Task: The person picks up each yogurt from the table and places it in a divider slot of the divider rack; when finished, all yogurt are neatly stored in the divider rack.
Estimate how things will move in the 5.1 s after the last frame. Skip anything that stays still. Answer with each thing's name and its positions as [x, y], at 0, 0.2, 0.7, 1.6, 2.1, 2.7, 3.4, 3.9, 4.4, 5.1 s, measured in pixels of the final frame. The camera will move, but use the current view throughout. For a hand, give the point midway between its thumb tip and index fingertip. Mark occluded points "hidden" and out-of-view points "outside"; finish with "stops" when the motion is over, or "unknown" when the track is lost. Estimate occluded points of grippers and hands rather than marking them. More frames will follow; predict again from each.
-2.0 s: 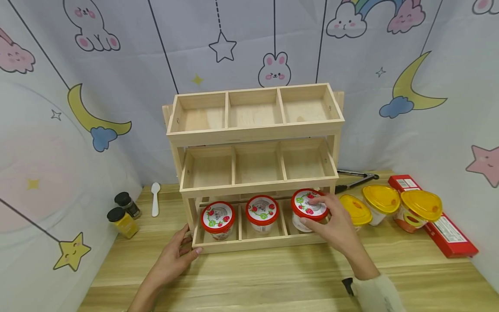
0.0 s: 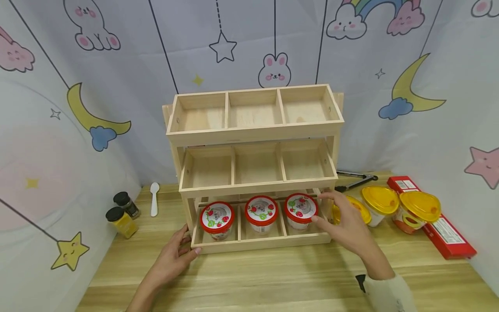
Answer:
yellow-lidded yogurt cup with yellow label: [354, 212] [354, 212] [354, 212] [348, 217] [353, 216] [343, 209] [284, 186] [252, 177] [232, 166] [212, 162]
right hand: [311, 207] [324, 206] [341, 212] [343, 218] [348, 217] [342, 213] [288, 189] [257, 178] [235, 170] [214, 166]

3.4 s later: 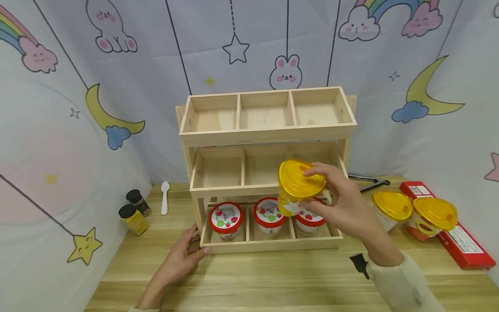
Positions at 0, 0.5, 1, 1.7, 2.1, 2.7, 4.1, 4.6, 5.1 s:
yellow-lidded yogurt cup with yellow label: [299, 186] [267, 177] [247, 166] [227, 162] [224, 160] [223, 164] [213, 167] stops
right hand: [299, 191] [267, 180] [246, 171] [225, 167] [222, 167] [222, 172] [212, 173] [218, 174] [265, 180]

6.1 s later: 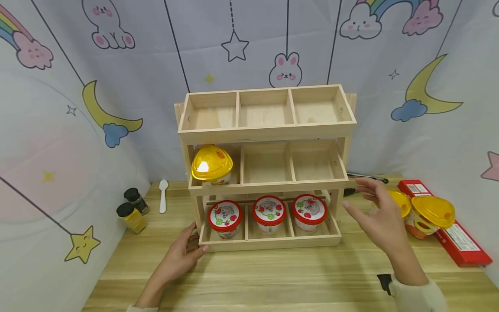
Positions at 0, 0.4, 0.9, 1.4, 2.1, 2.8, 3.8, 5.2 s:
yellow-lidded yogurt cup with white label: [398, 205] [398, 205] [398, 205] [388, 209] [389, 209] [387, 210] [388, 209] [379, 177]
right hand: [344, 192] [361, 196] [378, 195] [383, 201] [384, 207] [380, 210] [383, 208] [378, 180]

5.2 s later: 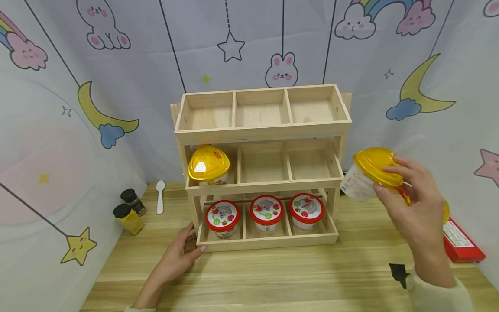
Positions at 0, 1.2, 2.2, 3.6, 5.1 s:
yellow-lidded yogurt cup with white label: [371, 174] [346, 166] [331, 164] [276, 158] [264, 162]
right hand: [374, 178] [349, 171] [336, 169] [277, 169] [264, 174]

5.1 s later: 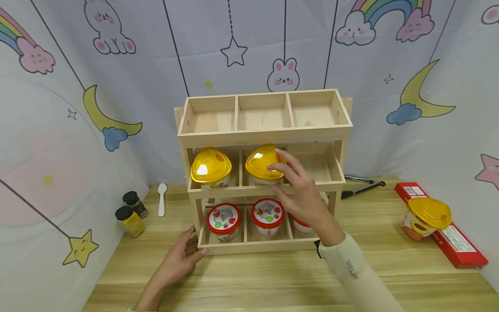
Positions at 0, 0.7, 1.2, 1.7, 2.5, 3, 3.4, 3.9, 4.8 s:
right hand: [266, 177] [290, 174] [340, 183] [381, 192] [420, 202] [418, 207] [419, 210] [420, 214] [418, 216]

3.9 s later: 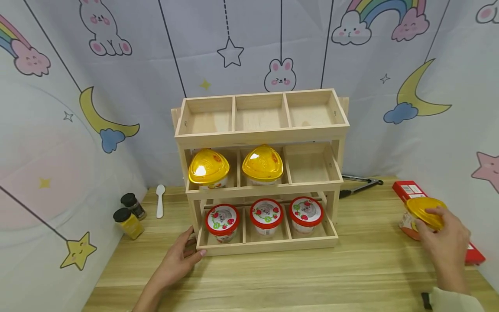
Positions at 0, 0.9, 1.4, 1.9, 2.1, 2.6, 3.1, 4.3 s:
yellow-lidded yogurt cup with orange label: [423, 218] [421, 216] [416, 207] [400, 184] [392, 176] [372, 162] [336, 156] [314, 161]
right hand: [417, 213] [416, 214] [412, 206] [399, 187] [393, 181] [374, 169] [338, 166] [310, 173]

